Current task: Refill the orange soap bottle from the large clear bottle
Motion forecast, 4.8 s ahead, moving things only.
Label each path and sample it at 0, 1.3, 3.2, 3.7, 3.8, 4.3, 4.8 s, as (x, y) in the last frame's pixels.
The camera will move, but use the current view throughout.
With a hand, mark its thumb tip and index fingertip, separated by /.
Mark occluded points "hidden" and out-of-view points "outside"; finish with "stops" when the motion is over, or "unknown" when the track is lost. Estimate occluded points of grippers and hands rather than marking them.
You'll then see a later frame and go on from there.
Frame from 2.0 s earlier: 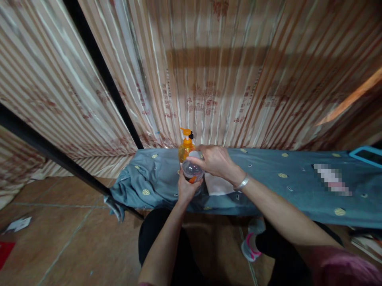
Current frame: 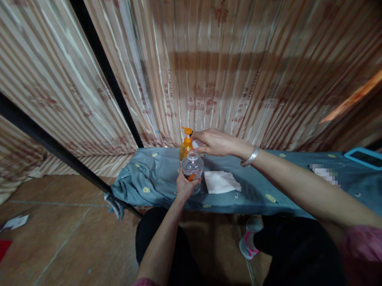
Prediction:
orange soap bottle: (186, 151) (186, 151) hidden (224, 164) (223, 164) (224, 163) (225, 162)
orange pump with tube: (187, 135) (187, 135) hidden (230, 142) (229, 142) (232, 143) (234, 142)
left hand: (200, 178)/(188, 166) (199, 177)/(188, 168) (192, 186)/(176, 173) (230, 175)/(217, 158) (230, 174)/(218, 159) (229, 175)/(219, 163) (229, 174)/(219, 163)
right hand: (193, 151)/(192, 145) (231, 166)/(232, 160) unknown

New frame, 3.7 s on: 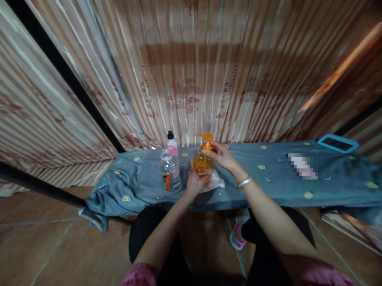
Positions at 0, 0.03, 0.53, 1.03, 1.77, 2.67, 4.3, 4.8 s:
orange pump with tube: (207, 141) (206, 142) (209, 142) (209, 141) (209, 143) (210, 143) (210, 132) (213, 132)
right hand: (200, 151)/(199, 145) (200, 151)/(199, 145) (203, 152)/(200, 146) (204, 152)/(205, 145) (204, 152)/(206, 146) (206, 152)/(207, 146) (209, 140)/(213, 137) (213, 138)/(215, 136)

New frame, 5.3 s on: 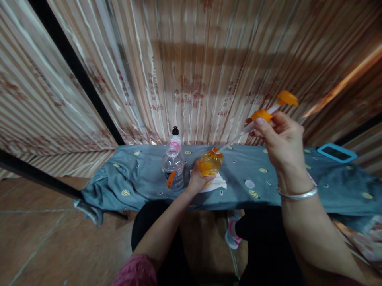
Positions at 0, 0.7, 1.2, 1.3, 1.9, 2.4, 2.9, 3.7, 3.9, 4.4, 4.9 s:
large clear plastic bottle: (174, 169) (174, 169) (174, 169) (174, 169) (174, 169) (174, 163) (184, 173) (256, 221) (256, 212) (257, 198) (244, 194)
orange pump with tube: (267, 114) (289, 141) (262, 155) (257, 157) (235, 169) (235, 169) (235, 169) (235, 169) (235, 169) (235, 169) hidden
left hand: (215, 176)/(205, 163) (212, 180)/(200, 160) (204, 193)/(193, 168) (204, 197)/(195, 172) (182, 179)/(152, 158) (183, 174)/(163, 156) (192, 185)/(180, 165) outside/(257, 191) (242, 203)/(219, 158) (217, 166)/(213, 146) (219, 168)/(216, 151)
right hand: (255, 119)/(256, 118) (283, 135)/(279, 133) unknown

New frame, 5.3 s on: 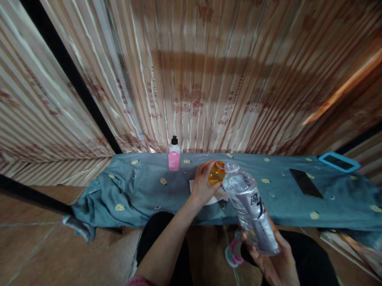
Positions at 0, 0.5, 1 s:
large clear plastic bottle: (250, 208) (253, 210) (257, 214)
right hand: (271, 229)/(256, 217) (279, 233)/(265, 219) (285, 239)/(268, 227)

